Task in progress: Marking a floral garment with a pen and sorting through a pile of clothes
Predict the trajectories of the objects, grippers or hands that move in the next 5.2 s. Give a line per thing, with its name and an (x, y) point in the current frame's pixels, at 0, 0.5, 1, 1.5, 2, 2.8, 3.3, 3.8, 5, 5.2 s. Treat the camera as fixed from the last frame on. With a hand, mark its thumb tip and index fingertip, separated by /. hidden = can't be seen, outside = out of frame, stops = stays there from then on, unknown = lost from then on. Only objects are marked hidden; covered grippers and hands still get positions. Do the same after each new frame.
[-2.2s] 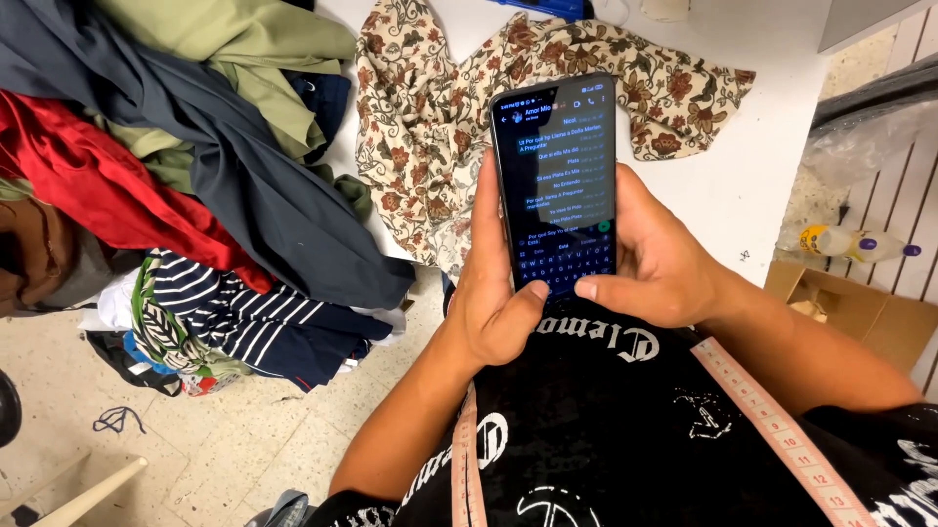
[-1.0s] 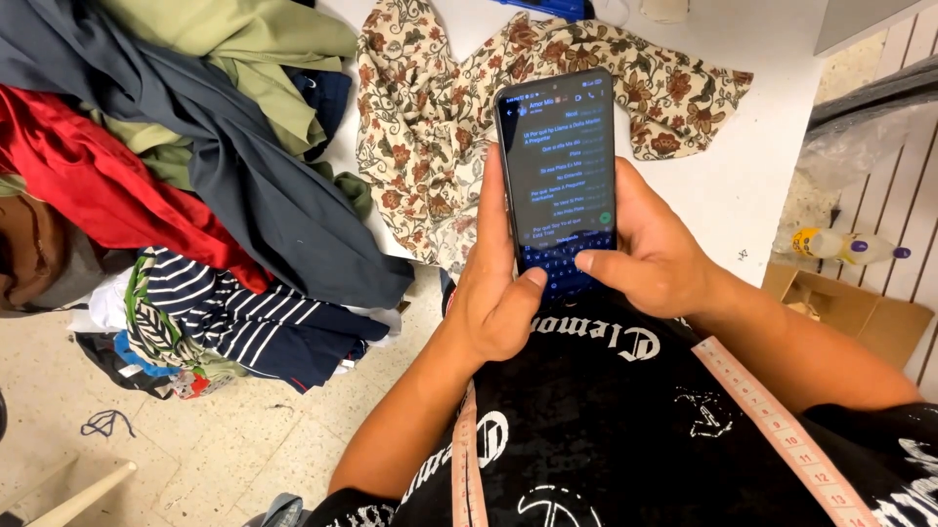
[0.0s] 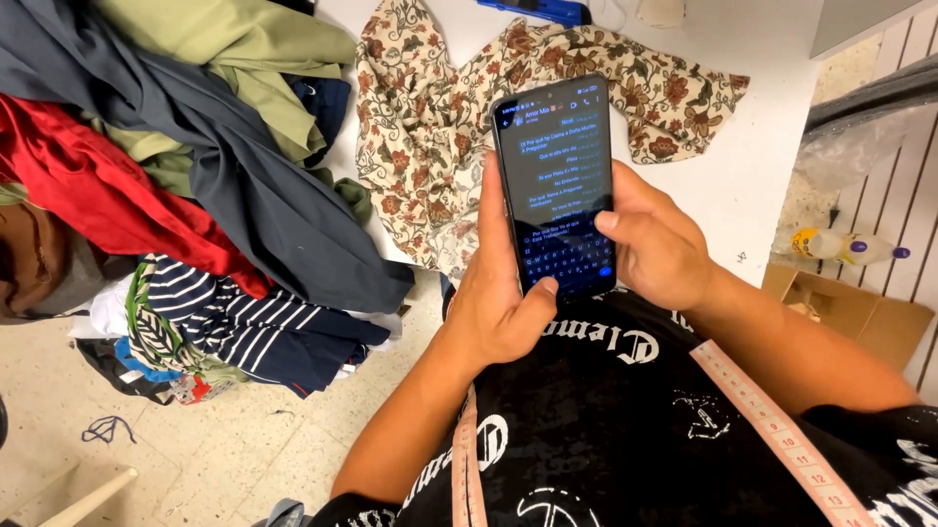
black smartphone: (555, 187) (558, 183) (724, 63) outside outside stops
cream floral garment: (462, 132) (462, 132) (462, 132) (462, 132) (462, 132) (533, 150) (522, 181) (485, 178) (305, 166) (283, 177)
thin dark pen-like tool with orange end: hidden outside outside hidden hidden outside outside outside (483, 194) (540, 202)
left hand: (546, 279)/(491, 162) (575, 274)/(491, 157) (617, 225)/(560, 135) unknown
right hand: (599, 215)/(551, 165) (586, 231)/(544, 144) (648, 148)/(713, 20) outside unknown

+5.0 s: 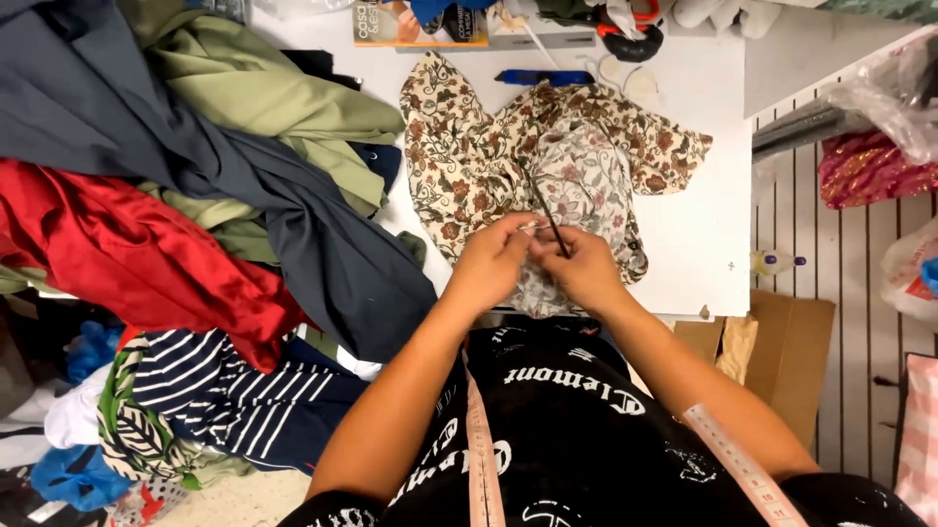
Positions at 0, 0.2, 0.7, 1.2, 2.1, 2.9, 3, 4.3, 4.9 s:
cream floral garment: (535, 179) (535, 179) (536, 184) (538, 182) (550, 167) (563, 158) (563, 158) (570, 160) (540, 182)
thin dark pen-like tool with orange end: (550, 220) (600, 221) (662, 160) (566, 160) (657, 140) (641, 142) (640, 143) (619, 163) outside
left hand: (528, 235)/(545, 225) (494, 222)/(517, 214) (651, 394)/(683, 389) (477, 208)/(464, 226) (555, 221)/(555, 203) (547, 216)/(531, 242) (552, 217)/(537, 247) (514, 226)/(501, 241) (508, 252)/(514, 266)
right hand: (530, 262)/(537, 240) (580, 254)/(576, 246) (633, 168)/(628, 188) (552, 218)/(571, 201) (615, 172)/(630, 191) (606, 175)/(646, 181) (604, 173)/(642, 180) (599, 188)/(630, 192) outside

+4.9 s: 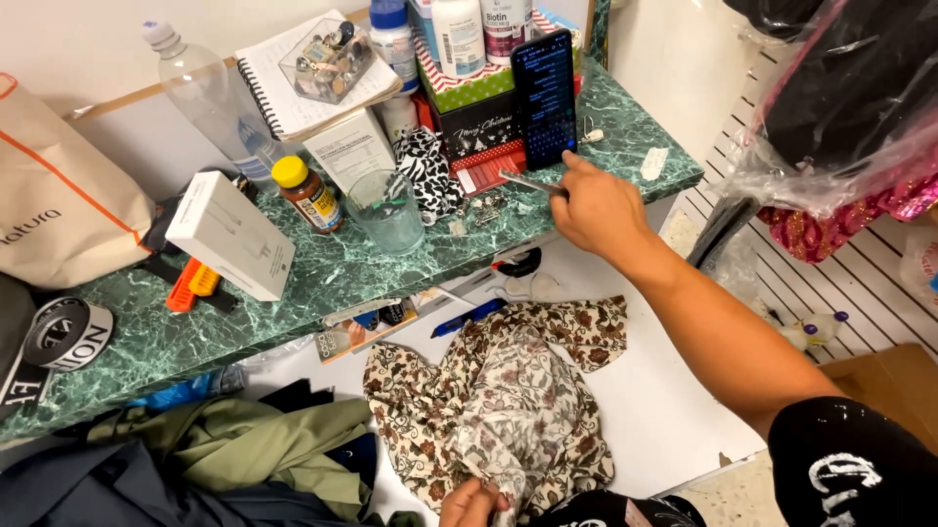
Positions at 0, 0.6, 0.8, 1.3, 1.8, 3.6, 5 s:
cream floral garment: (491, 410) (492, 406) (494, 406) (495, 399) (491, 404) (487, 406) (456, 422)
left hand: (493, 489)/(503, 502) (490, 484)/(504, 499) (493, 478)/(503, 490) (498, 472)/(512, 486) (499, 470)/(509, 487) (497, 489)/(509, 506) (406, 436)/(393, 422)

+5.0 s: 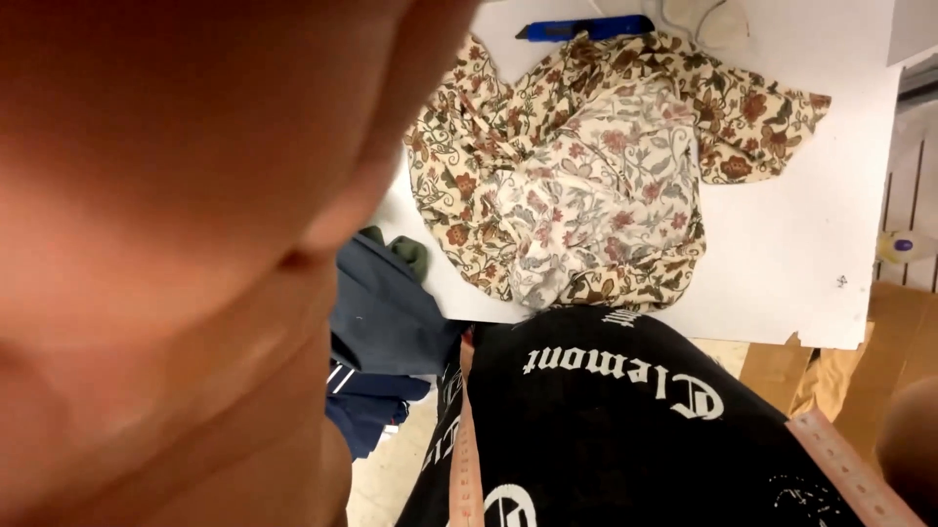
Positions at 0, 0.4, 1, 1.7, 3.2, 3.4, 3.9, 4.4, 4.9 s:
cream floral garment: (579, 168) (579, 168) (579, 168) (572, 150) (696, 183) (710, 187) (693, 191) (618, 181) (638, 188)
thin dark pen-like tool with orange end: hidden hidden hidden (740, 193) (843, 197) (827, 217) hidden hidden hidden
left hand: (448, 151)/(433, 124) (495, 191)/(443, 97) (526, 239)/(484, 184) (607, 274)/(629, 245) (754, 256)/(755, 283) (746, 273)/(759, 295) (715, 282)/(721, 255) (694, 287)/(705, 272) (748, 297)/(756, 304)

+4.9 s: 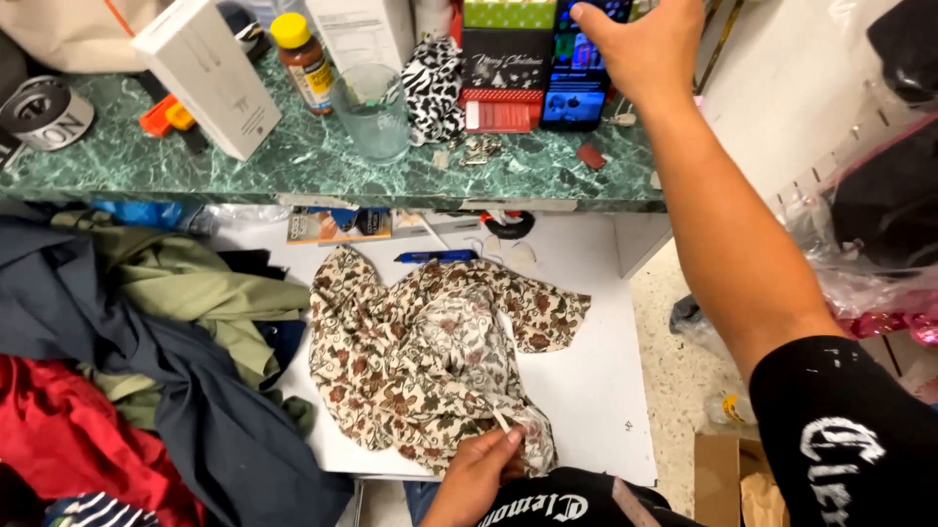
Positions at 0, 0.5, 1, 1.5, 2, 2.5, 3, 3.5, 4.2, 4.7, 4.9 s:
thin dark pen-like tool with orange end: hidden (530, 398) (540, 401) (527, 390) (535, 377) (544, 375) (544, 384) (550, 341) (597, 282) stops
left hand: (517, 434)/(533, 442) (512, 408)/(527, 386) (511, 419)/(506, 437) (502, 414)/(515, 433) (513, 403)/(521, 404) (521, 408)/(530, 408) (507, 408)/(519, 413) (500, 419)/(500, 424) (501, 416)/(505, 419) stops
right hand: (582, 4)/outside (513, 415)/(504, 396) (513, 415)/(516, 427) (510, 408)/(499, 419) (510, 406)/(508, 406) (514, 398)/(514, 399) (512, 409)/(510, 411) (534, 348)/(529, 342) (571, 314)/(584, 281) (562, 266)/(557, 251) (599, 147)/(598, 125)

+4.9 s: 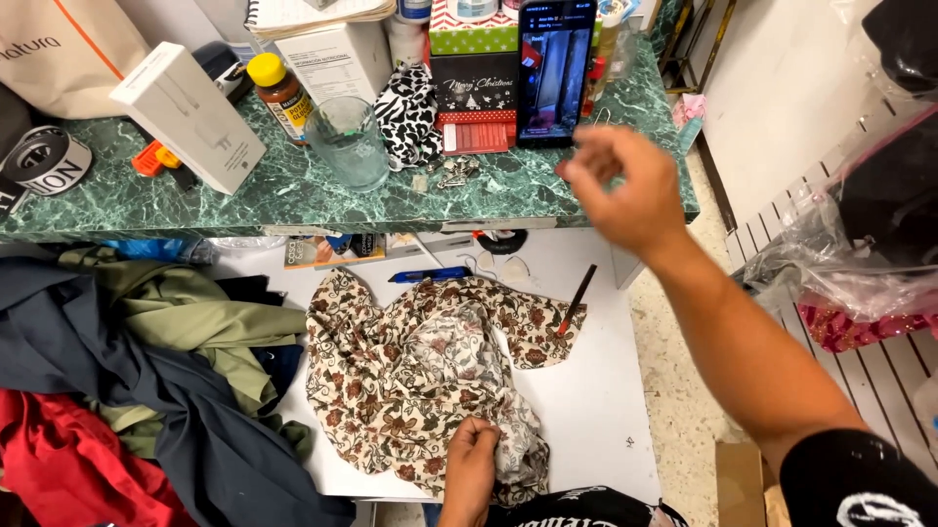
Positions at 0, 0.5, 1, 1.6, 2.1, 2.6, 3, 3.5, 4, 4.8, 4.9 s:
right hand: (572, 164)/(570, 142) (547, 103)/(579, 16) (553, 147)/(556, 125) (557, 150)/(556, 125) (545, 138)/(566, 66) (546, 129)/(572, 52) (546, 128)/(580, 52) (558, 156)/(599, 86) (561, 163)/(582, 109) (529, 129)/(610, 54) (530, 131)/(608, 56)

